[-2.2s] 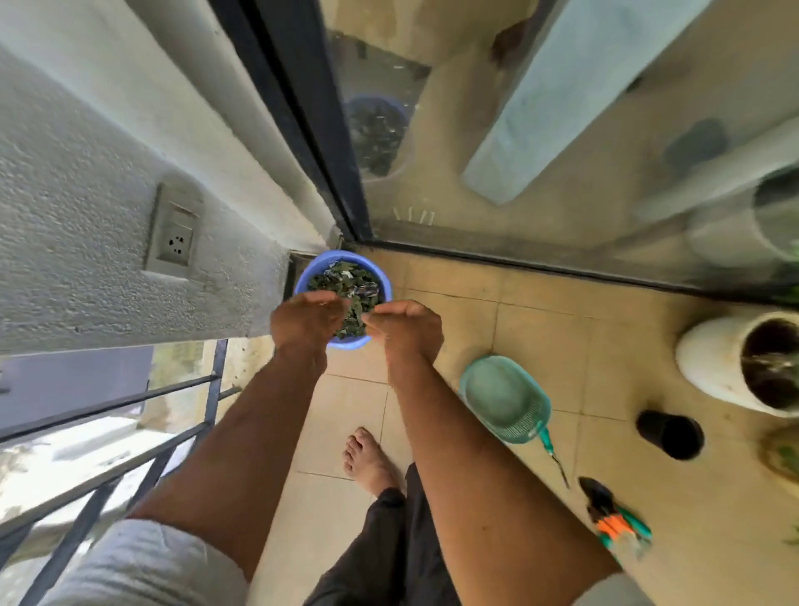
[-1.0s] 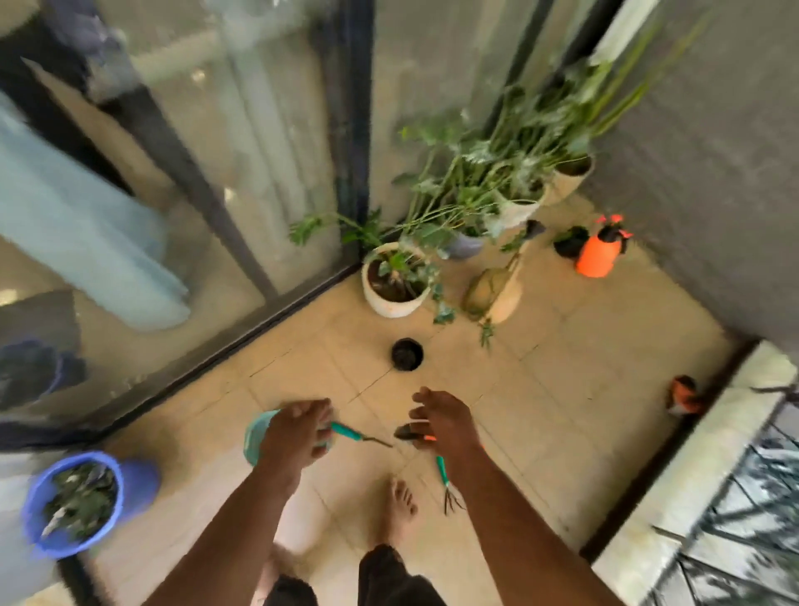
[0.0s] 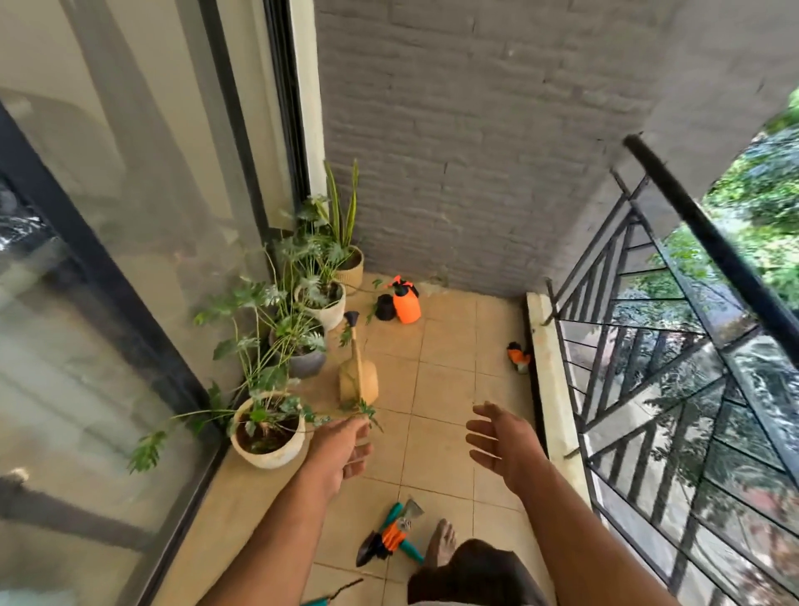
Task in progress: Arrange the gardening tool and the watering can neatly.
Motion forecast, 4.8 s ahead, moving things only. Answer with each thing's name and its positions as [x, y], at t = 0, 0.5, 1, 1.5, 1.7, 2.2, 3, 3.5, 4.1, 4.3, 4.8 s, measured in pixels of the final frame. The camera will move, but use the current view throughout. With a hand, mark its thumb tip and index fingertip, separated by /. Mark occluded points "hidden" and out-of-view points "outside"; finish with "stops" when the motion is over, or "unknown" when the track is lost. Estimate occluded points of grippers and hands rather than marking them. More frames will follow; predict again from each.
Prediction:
tan watering can: [358, 380] [358, 380] [358, 380] [358, 380] [358, 380] [358, 380] [385, 319] [390, 291] [386, 385] [399, 420] [361, 515]
left hand: [365, 420]/[369, 427] [387, 342]/[390, 347] [409, 283]/[408, 289] [371, 290]/[367, 296] [368, 299]/[363, 312] [364, 351]/[356, 356] [383, 274]/[387, 276] [375, 249]/[381, 245] [363, 352]/[383, 348] [374, 408]/[398, 397] [327, 545]/[343, 523]
right hand: [485, 407]/[471, 415] [469, 319]/[456, 326] [477, 263]/[469, 272] [423, 259]/[420, 268] [406, 274]/[406, 284] [377, 328]/[380, 337] [371, 276]/[373, 284] [362, 252]/[368, 264] [364, 362]/[381, 372] [384, 416]/[401, 424] [337, 549]/[355, 557]

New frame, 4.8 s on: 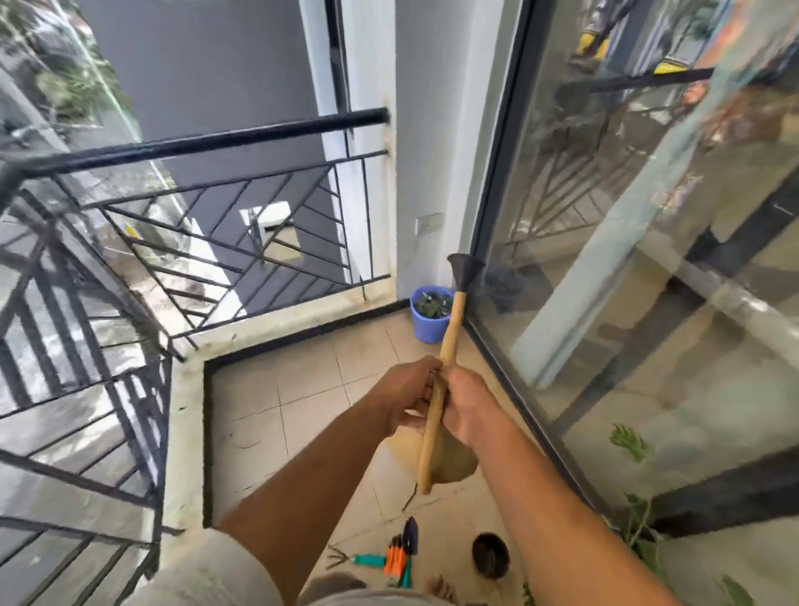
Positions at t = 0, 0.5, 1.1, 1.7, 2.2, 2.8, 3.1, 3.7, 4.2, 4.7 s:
tan watering can: [433, 441] [389, 362] [335, 285] [347, 287] [349, 314] [355, 326] [354, 321] [358, 325] [358, 325] hidden
left hand: [440, 364]/[441, 385] [392, 282]/[395, 293] [328, 243]/[331, 245] [346, 254]/[352, 252] [343, 295]/[351, 294] [355, 310]/[359, 308] [355, 308]/[360, 306] [361, 284]/[360, 287] [384, 210]/[381, 220] [433, 236]/[417, 242]
right hand: [433, 372]/[420, 373] [390, 294]/[379, 287] [346, 232]/[345, 229] [357, 256]/[353, 253] [360, 290]/[354, 290] [370, 304]/[363, 302] [370, 301]/[363, 301] [364, 284]/[365, 283] [383, 222]/[387, 228] [431, 248]/[429, 260]

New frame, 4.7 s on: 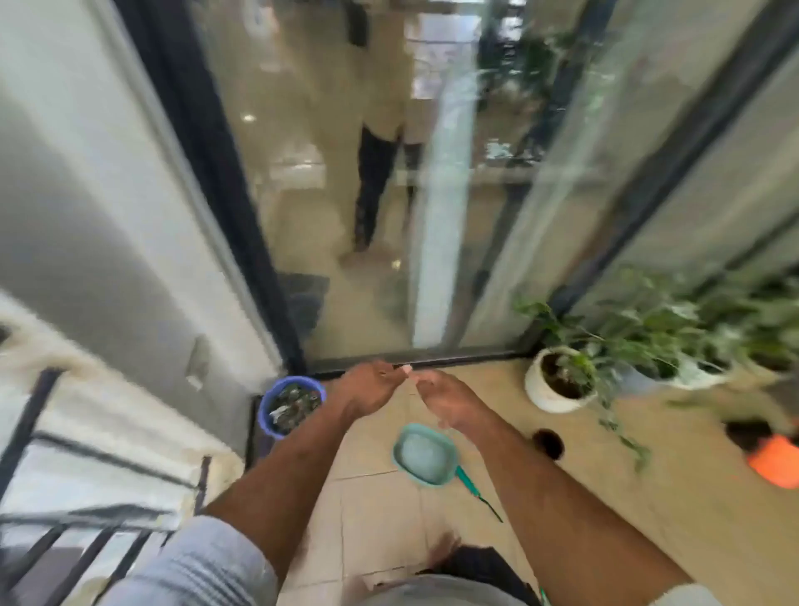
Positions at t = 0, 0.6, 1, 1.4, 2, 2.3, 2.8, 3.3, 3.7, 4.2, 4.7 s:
orange pump sprayer: [777, 460] [777, 460] [777, 460] [777, 460] [777, 460] [777, 460] [777, 460] [778, 455] outside outside outside
left hand: [406, 370]/[388, 397] [730, 469]/[683, 461] outside outside outside outside outside outside outside outside outside
right hand: [416, 381]/[413, 392] [771, 502]/[750, 507] outside outside outside outside outside outside outside outside outside

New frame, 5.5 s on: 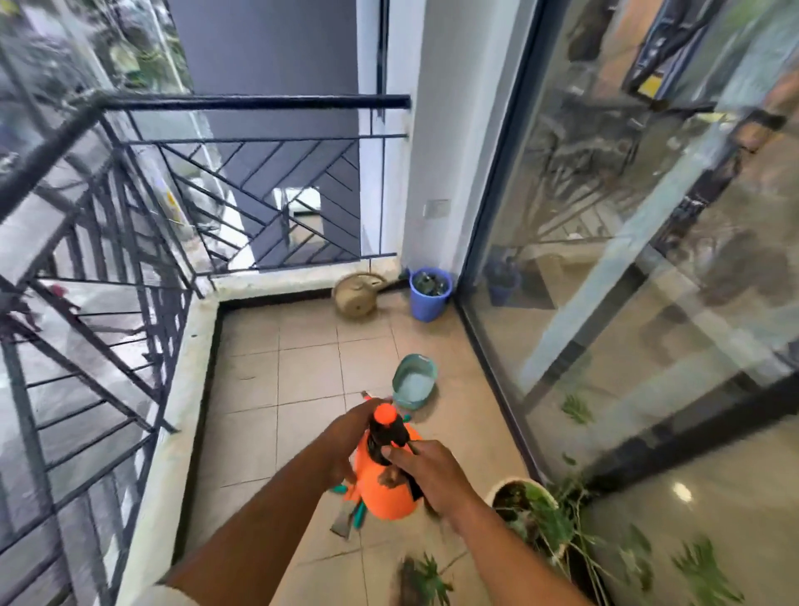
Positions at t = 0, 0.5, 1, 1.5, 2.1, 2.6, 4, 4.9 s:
orange pump sprayer: [387, 467] [359, 357] [338, 298] [313, 247] [301, 251] [315, 284] [321, 313] [321, 313]
left hand: [389, 410]/[396, 428] [354, 294]/[357, 313] [323, 234]/[329, 253] [295, 180]/[302, 193] [285, 187]/[289, 201] [294, 237]/[299, 240] [279, 224]/[283, 239] [239, 222]/[252, 269]
right hand: [384, 450]/[388, 475] [359, 317]/[363, 335] [327, 251]/[332, 265] [300, 201]/[306, 213] [299, 207]/[306, 210] [321, 256]/[323, 257] [293, 222]/[286, 225] [251, 232]/[250, 244]

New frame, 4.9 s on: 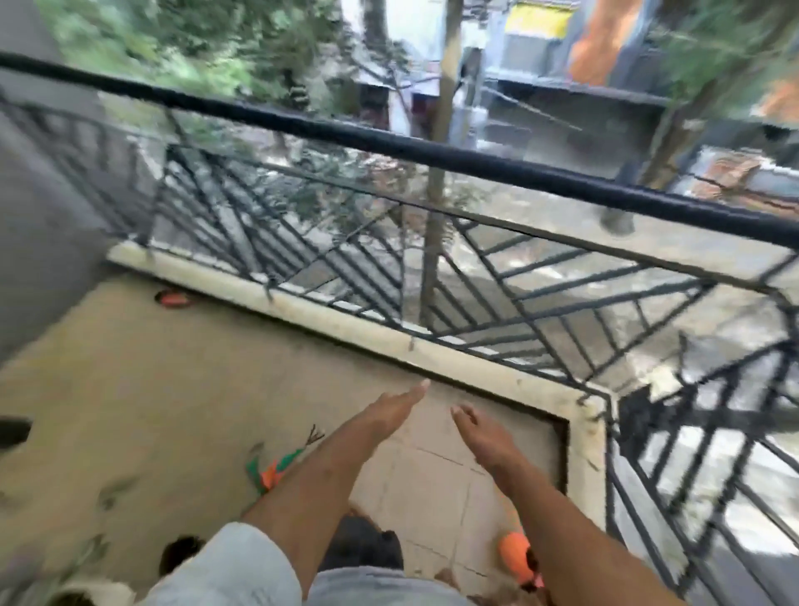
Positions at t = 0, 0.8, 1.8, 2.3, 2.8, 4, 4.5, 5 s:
teal plastic basket: outside outside outside outside [269, 605] [279, 457] [332, 413] [328, 399]
left hand: [433, 378]/[400, 396] [63, 563]/[100, 568] unknown
right hand: [452, 407]/[452, 407] [218, 441]/[244, 425] [256, 563]/[251, 562] outside [223, 574]/[225, 575] [296, 427]/[296, 428] [339, 424]/[336, 423] [330, 414]/[345, 410]

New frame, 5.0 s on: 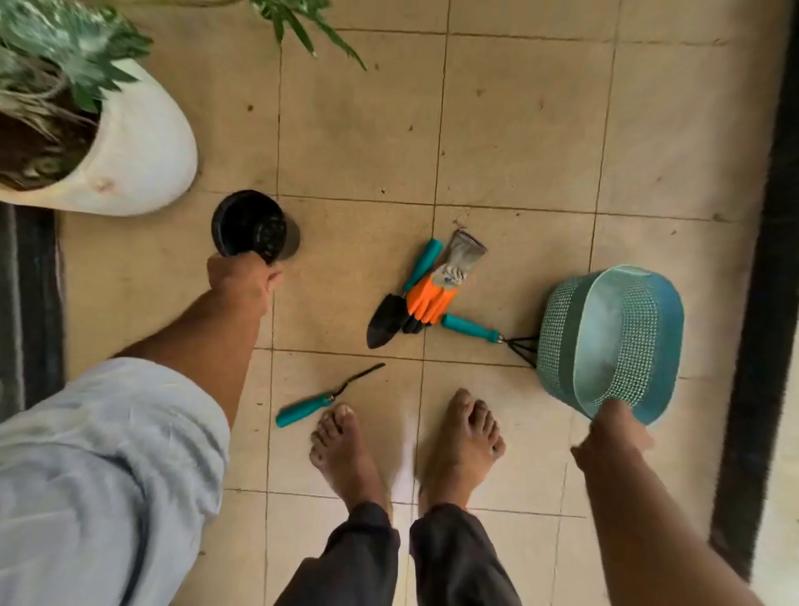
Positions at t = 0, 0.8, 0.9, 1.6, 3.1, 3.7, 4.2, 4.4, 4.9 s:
small black plastic pot: [253, 229] [476, 250] [505, 240] hidden outside [110, 280] [125, 276] stops
left hand: [253, 261]/[246, 252] [421, 248]/[415, 199] [425, 241]/[426, 178] unknown
right hand: [606, 411]/[619, 429] [573, 222]/[549, 220] [647, 201]/[602, 185] unknown

